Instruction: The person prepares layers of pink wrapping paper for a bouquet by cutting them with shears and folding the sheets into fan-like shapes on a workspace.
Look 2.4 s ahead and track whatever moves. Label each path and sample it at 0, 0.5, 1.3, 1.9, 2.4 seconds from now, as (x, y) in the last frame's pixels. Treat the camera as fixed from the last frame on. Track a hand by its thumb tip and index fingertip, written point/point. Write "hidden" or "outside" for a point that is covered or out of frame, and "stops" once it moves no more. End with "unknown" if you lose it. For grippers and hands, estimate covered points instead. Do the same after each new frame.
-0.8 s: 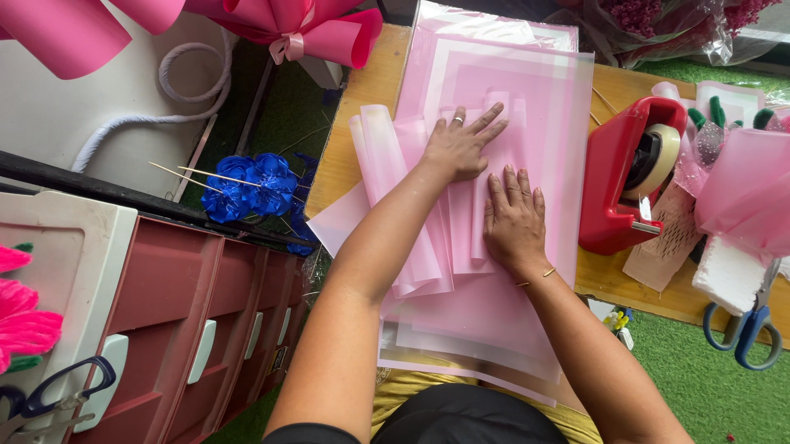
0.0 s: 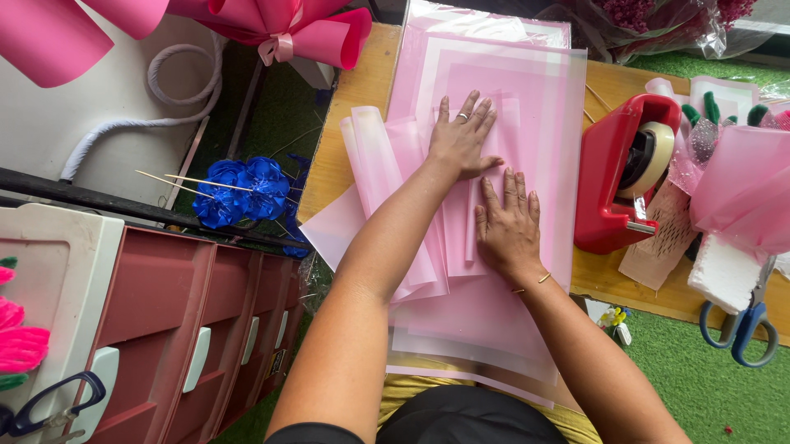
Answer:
left hand: (502, 161)/(492, 114) (508, 166)/(493, 112) (504, 172)/(505, 134) (498, 177)/(503, 135) (496, 184)/(504, 136)

